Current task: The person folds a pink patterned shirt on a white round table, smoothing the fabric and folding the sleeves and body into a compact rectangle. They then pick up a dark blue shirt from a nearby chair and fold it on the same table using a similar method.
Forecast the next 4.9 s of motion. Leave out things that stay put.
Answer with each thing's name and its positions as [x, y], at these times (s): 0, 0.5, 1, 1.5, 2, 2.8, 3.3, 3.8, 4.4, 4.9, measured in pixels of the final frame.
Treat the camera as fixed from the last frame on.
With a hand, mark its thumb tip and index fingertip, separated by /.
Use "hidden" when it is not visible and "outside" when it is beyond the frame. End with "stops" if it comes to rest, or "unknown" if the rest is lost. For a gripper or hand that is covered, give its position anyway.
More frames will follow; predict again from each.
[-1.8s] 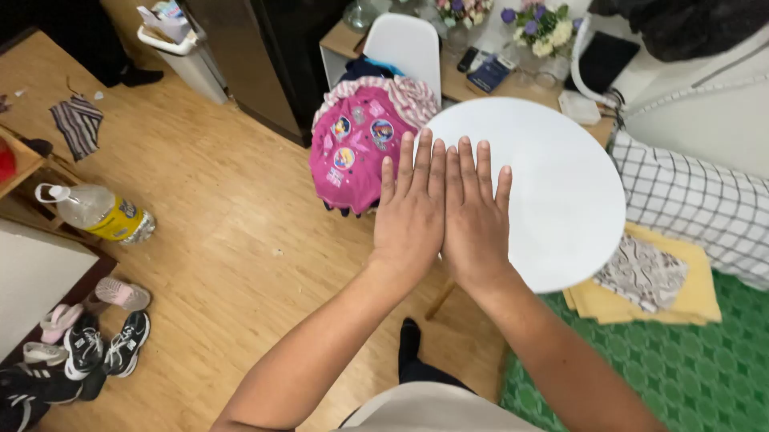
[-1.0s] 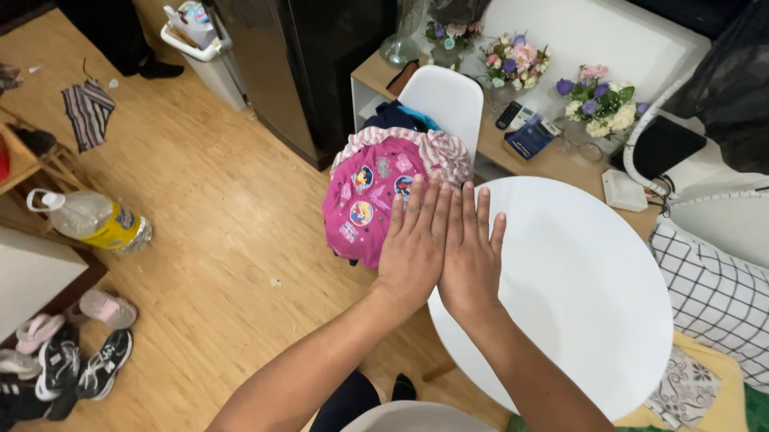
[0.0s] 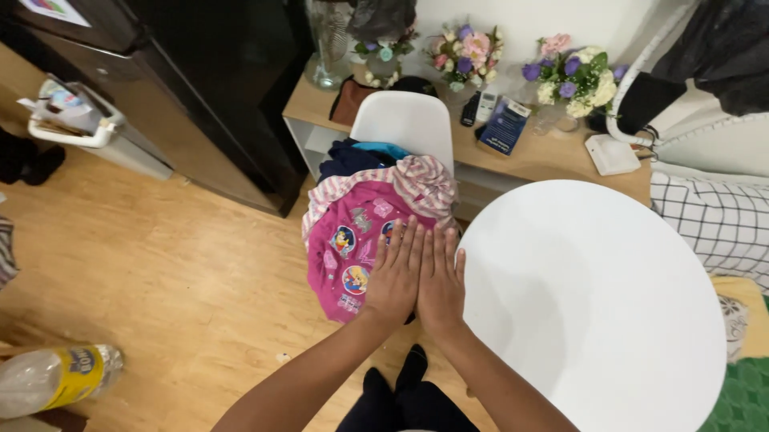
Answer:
pink shirt with striped sleeves: [367, 242] [367, 242] [367, 242] [367, 242] [379, 242] [429, 309] [697, 408] outside outside [702, 340]
left hand: [415, 267]/[420, 229] [410, 266]/[419, 237] [430, 259]/[447, 240] [454, 251]/[466, 237] [452, 246]/[461, 239] [466, 329]/[463, 302] outside outside [671, 214]/[654, 193] [629, 270]/[626, 261]
right hand: [423, 267]/[432, 231] [412, 268]/[426, 241] [428, 259]/[449, 240] [435, 259]/[457, 252] [440, 254]/[451, 247] [493, 302]/[489, 301] outside outside outside outside

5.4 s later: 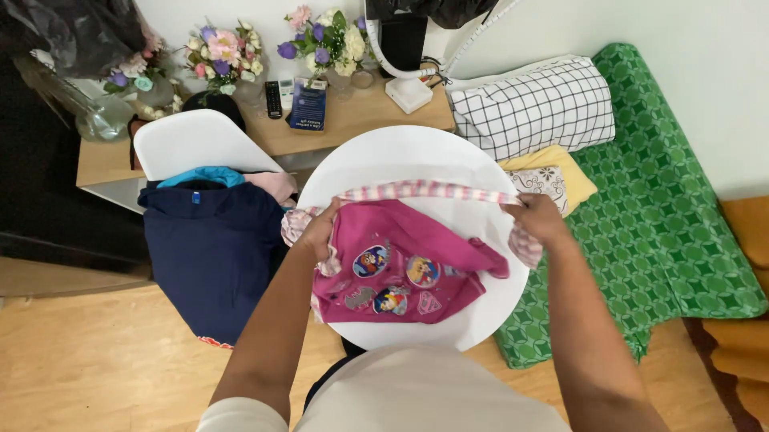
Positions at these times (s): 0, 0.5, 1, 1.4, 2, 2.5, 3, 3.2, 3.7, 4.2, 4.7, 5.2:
pink shirt with striped sleeves: [396, 264] [396, 269] [406, 254] [394, 249] [387, 253] [385, 251] [394, 250] [397, 252] [404, 267] [414, 241] [464, 117] [415, 243]
left hand: [337, 200]/[358, 209] [342, 224]/[331, 229] [337, 189]/[347, 190] [335, 187]/[342, 185] [333, 191]/[336, 190] [340, 187]/[351, 188] [332, 175]/[344, 174] [329, 174]/[340, 176] [336, 209]/[335, 206] [332, 168]/[329, 169] [335, 40]/[335, 30] [330, 273]/[317, 261]
right hand: [502, 208]/[511, 205] [465, 279]/[473, 250] [522, 217]/[510, 215] [509, 241]/[501, 230] [490, 240]/[482, 252] [474, 249]/[475, 253] [489, 249]/[478, 246] [504, 244]/[490, 240] [508, 236]/[497, 240] [537, 216]/[527, 204] [634, 128]/[645, 101] [514, 273]/[514, 263]

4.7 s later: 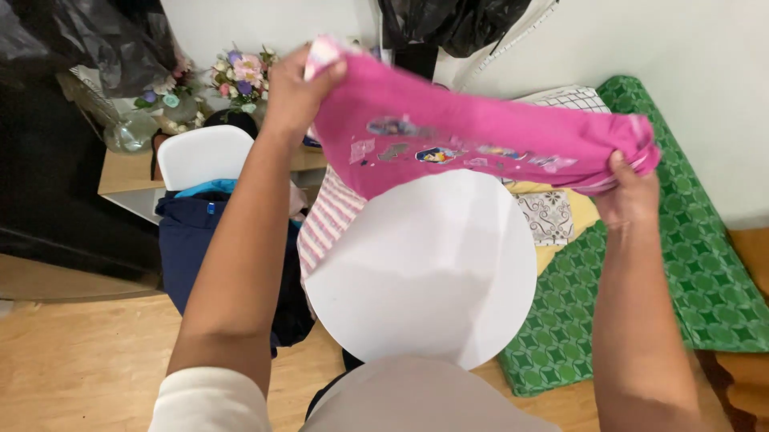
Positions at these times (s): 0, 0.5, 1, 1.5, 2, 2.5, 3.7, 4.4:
pink shirt with striped sleeves: [457, 132] [413, 258] [405, 265] [406, 265] [404, 270] [400, 270] [411, 276] [409, 276]
left hand: [343, 62]/[344, 54] [328, 285]/[316, 274] [339, 289]/[318, 279] [339, 268]/[338, 267] [325, 276]/[322, 281] [325, 322]/[310, 306] [370, 251]/[367, 231] [390, 243]/[397, 234]
right hand: [615, 149]/[625, 126] [509, 291]/[509, 282] [491, 295]/[501, 291] [497, 282]/[493, 276] [496, 273]/[494, 270] [488, 302]/[495, 303] [469, 259]/[471, 237] [465, 240]/[459, 223]

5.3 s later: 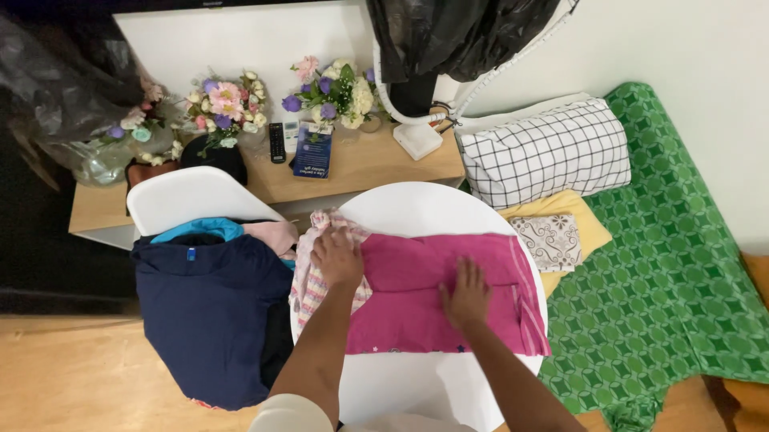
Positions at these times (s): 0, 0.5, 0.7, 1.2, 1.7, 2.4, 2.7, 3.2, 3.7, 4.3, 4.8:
pink shirt with striped sleeves: [418, 292] [412, 291] [414, 290] [415, 296] [406, 305] [403, 305] [407, 299] [413, 294] [410, 288] [412, 294] [412, 299]
left hand: [358, 248]/[345, 229] [347, 246]/[335, 241] [358, 249]/[353, 247] [413, 366]/[418, 366] [389, 353]/[399, 333] [319, 316]/[316, 309] [311, 317]/[311, 308] [325, 305]/[316, 298] [330, 322]/[323, 309] [338, 322]/[319, 309] [311, 316]/[308, 314]
right hand: [439, 284]/[461, 256] [415, 313]/[425, 277] [418, 319]/[426, 277] [414, 306]/[426, 286] [437, 295]/[431, 287] [481, 280]/[510, 257] [500, 288]/[521, 281] [524, 311]/[552, 310] [492, 306]/[489, 305] [508, 308]/[493, 311] [521, 292]/[514, 279]

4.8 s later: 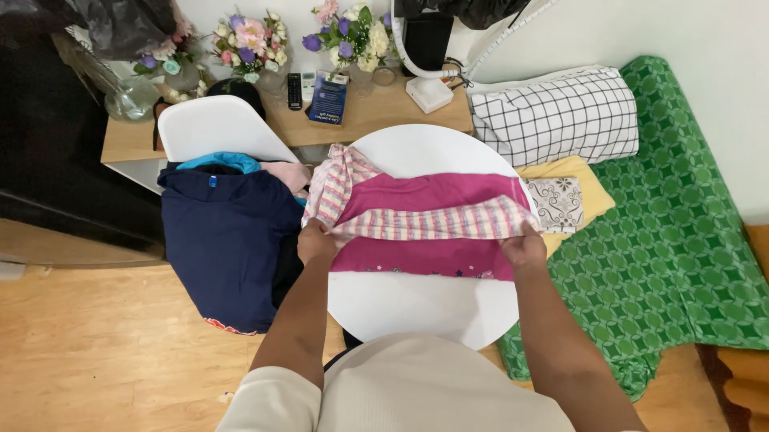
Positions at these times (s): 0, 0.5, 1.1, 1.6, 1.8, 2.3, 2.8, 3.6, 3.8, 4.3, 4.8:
left hand: [326, 233]/[323, 231] [330, 245]/[329, 240] [328, 245]/[326, 238] [332, 240]/[315, 233] [338, 243]/[318, 243] [330, 250]/[318, 236] [331, 230]/[311, 217] [294, 204]/[288, 202] [255, 207]/[263, 204] [252, 219]/[249, 219] [279, 211]/[254, 219]
right hand: [527, 221]/[520, 212] [520, 233]/[511, 229] [531, 239]/[533, 230] [490, 242]/[517, 220] [465, 265]/[480, 233] [464, 264]/[484, 236] [403, 286]/[406, 250] [408, 297]/[406, 251] [408, 295]/[405, 250] [408, 292]/[405, 249] [405, 279]/[410, 243]

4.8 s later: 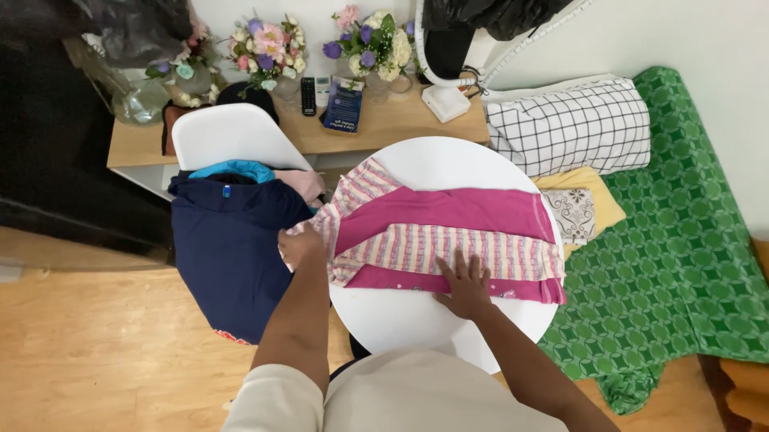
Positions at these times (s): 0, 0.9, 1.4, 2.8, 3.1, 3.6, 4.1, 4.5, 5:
pink shirt with striped sleeves: [435, 240] [441, 236] [432, 245] [447, 253] [441, 253] [431, 258] [424, 260] [424, 262] [417, 266]
left hand: [306, 223]/[280, 230] [426, 215]/[428, 197] [422, 209]/[423, 200] [389, 223]/[393, 221] [396, 250]/[399, 239] [396, 261]/[398, 252] [330, 241]/[323, 226] [283, 256]/[280, 255] [345, 281]/[338, 259]
right hand: [434, 295]/[439, 259] [434, 253]/[440, 223] [435, 228]/[432, 196] [498, 235]/[496, 226] [490, 256]/[484, 237] [460, 267]/[456, 256] [464, 273]/[461, 261] [463, 272]/[461, 260] [440, 275]/[438, 259]

